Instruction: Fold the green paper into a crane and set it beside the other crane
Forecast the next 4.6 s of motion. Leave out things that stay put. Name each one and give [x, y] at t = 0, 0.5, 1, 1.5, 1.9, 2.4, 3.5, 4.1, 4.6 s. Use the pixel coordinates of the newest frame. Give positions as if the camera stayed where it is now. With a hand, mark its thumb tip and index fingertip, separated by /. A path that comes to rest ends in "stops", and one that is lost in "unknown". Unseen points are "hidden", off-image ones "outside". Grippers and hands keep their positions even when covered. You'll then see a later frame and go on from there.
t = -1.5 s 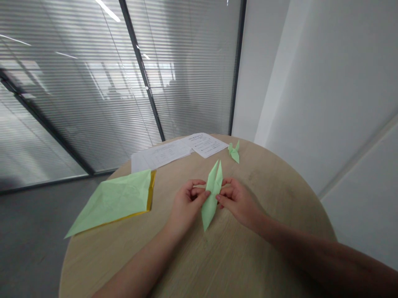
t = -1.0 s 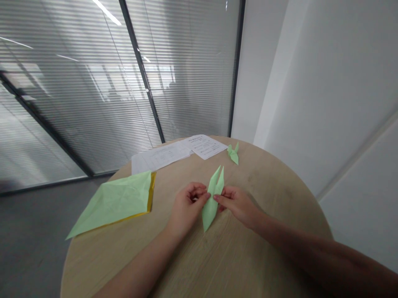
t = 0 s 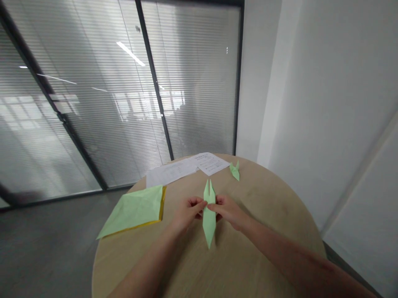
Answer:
green folded paper crane: [210, 212] [213, 222] [214, 229] [215, 233] [215, 228] [218, 232] [217, 223] [214, 219] [217, 208]
left hand: [209, 201]/[207, 208] [213, 205]/[212, 213] [210, 201]/[209, 211] [197, 191]/[200, 197] [214, 206]/[212, 215] [201, 194]/[195, 205] [200, 194]/[202, 199] [210, 201]/[209, 210] [214, 208]/[212, 206]
right hand: [206, 206]/[205, 207] [207, 217]/[209, 223] [209, 225]/[215, 229] [208, 229]/[215, 234] [207, 222]/[213, 230] [209, 228]/[219, 234] [210, 217]/[216, 224] [210, 213]/[215, 224] [215, 202]/[215, 209]

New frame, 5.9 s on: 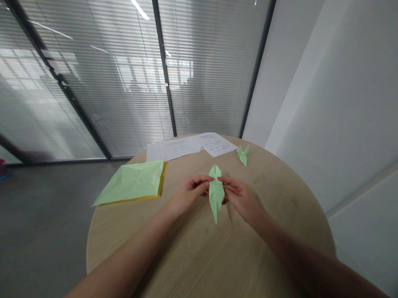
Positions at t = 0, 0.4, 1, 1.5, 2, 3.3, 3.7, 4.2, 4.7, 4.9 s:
green folded paper crane: [216, 190] [216, 190] [215, 190] [215, 189] [213, 190] [218, 175] [218, 175] [220, 177] [221, 182] [219, 182]
right hand: [219, 189]/[215, 181] [218, 187]/[218, 189] [217, 189]/[217, 182] [216, 189]/[216, 192] [216, 189]/[220, 195] [219, 187]/[218, 190] [218, 188]/[221, 190] [217, 190]/[216, 183] [214, 192]/[212, 188] [215, 190]/[212, 190]

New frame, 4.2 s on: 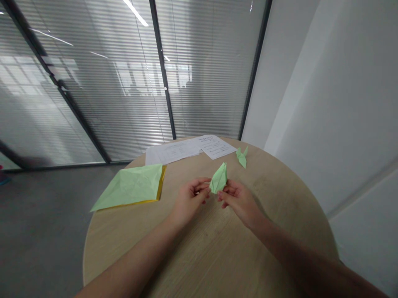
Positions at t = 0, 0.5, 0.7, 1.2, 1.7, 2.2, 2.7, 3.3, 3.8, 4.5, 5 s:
green folded paper crane: [219, 180] [220, 185] [219, 185] [217, 187] [215, 190] [213, 195] [211, 198] [209, 204] [210, 203] [218, 185] [214, 181]
left hand: [212, 190]/[211, 182] [211, 189]/[215, 186] [210, 189]/[213, 183] [212, 189]/[215, 190] [212, 189]/[213, 194] [213, 189]/[214, 192] [212, 188]/[213, 192] [217, 195]/[216, 201] [201, 176]/[201, 184] [214, 193]/[212, 191] [213, 192]/[211, 189]
right hand: [216, 193]/[215, 186] [213, 195]/[212, 191] [215, 193]/[211, 194] [214, 196]/[211, 198] [214, 194]/[214, 203] [211, 198]/[212, 206] [210, 199]/[215, 210] [208, 204]/[215, 214] [210, 202]/[215, 213] [217, 187]/[213, 191] [217, 191]/[217, 175]

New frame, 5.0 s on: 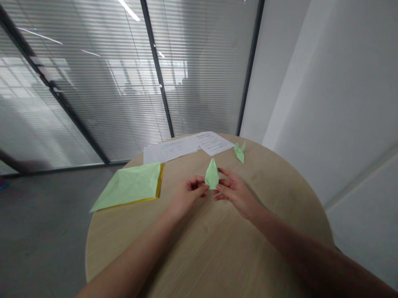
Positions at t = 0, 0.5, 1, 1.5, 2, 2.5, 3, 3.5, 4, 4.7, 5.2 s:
green folded paper crane: [212, 176] [214, 177] [216, 179] [220, 178] [222, 181] [213, 178] [212, 179] [214, 178] [215, 177] [213, 175] [215, 173]
left hand: [211, 187]/[209, 185] [213, 187]/[210, 182] [215, 191]/[214, 188] [211, 188]/[216, 186] [210, 188]/[217, 187] [210, 186]/[205, 176] [213, 187]/[210, 175] [209, 184]/[208, 177] [211, 185]/[210, 176] [213, 187]/[207, 172] [211, 186]/[208, 173]
right hand: [215, 187]/[215, 170] [215, 185]/[217, 178] [214, 187]/[213, 186] [213, 192]/[212, 182] [212, 193]/[212, 184] [213, 191]/[214, 189] [212, 191]/[215, 186] [214, 188]/[215, 186] [217, 186]/[222, 179] stops

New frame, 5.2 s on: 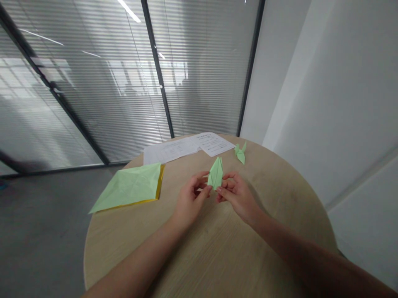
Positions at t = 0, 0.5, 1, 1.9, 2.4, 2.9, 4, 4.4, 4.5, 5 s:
green folded paper crane: [216, 175] [215, 182] [215, 185] [214, 187] [214, 186] [212, 184] [214, 185] stops
left hand: [211, 188]/[209, 174] [212, 187]/[215, 188] [214, 191]/[207, 189] [214, 190]/[211, 197] [212, 188]/[209, 190] [212, 185]/[217, 189] [213, 188]/[210, 175] [211, 187]/[213, 188] [211, 187]/[213, 187] [215, 189]/[214, 194]
right hand: [216, 188]/[223, 181] [218, 186]/[222, 183] [216, 187]/[221, 183] [214, 187]/[214, 193] [213, 189]/[220, 197] [216, 192]/[213, 193] [217, 188]/[219, 177] [218, 189]/[218, 189] [220, 189]/[219, 190] [220, 190]/[216, 193]

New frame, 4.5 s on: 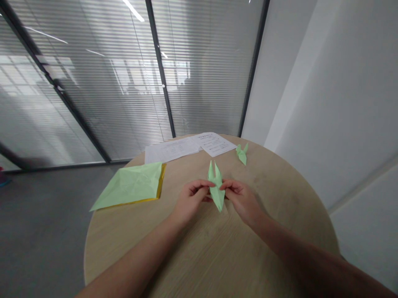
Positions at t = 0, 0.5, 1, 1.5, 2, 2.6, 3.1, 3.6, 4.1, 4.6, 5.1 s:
green folded paper crane: [216, 187] [214, 188] [214, 187] [216, 189] [217, 189] [216, 191] [216, 193] [217, 194] [220, 200] [218, 203] [217, 204]
left hand: [212, 187]/[214, 187] [216, 189]/[215, 194] [214, 189]/[211, 194] [214, 189]/[212, 195] [213, 185]/[212, 189] [209, 186]/[210, 182] [212, 186]/[209, 189] [213, 187]/[210, 190] [214, 188]/[208, 189] [215, 189]/[213, 194] [197, 170]/[196, 175]
right hand: [221, 190]/[220, 191] [221, 191]/[217, 193] [214, 189]/[215, 194] [216, 188]/[216, 196] [215, 189]/[215, 194] [215, 195]/[218, 198] [215, 196]/[217, 198] [215, 197]/[214, 198] [213, 192]/[214, 196] [211, 194]/[212, 198] [210, 198]/[212, 202]

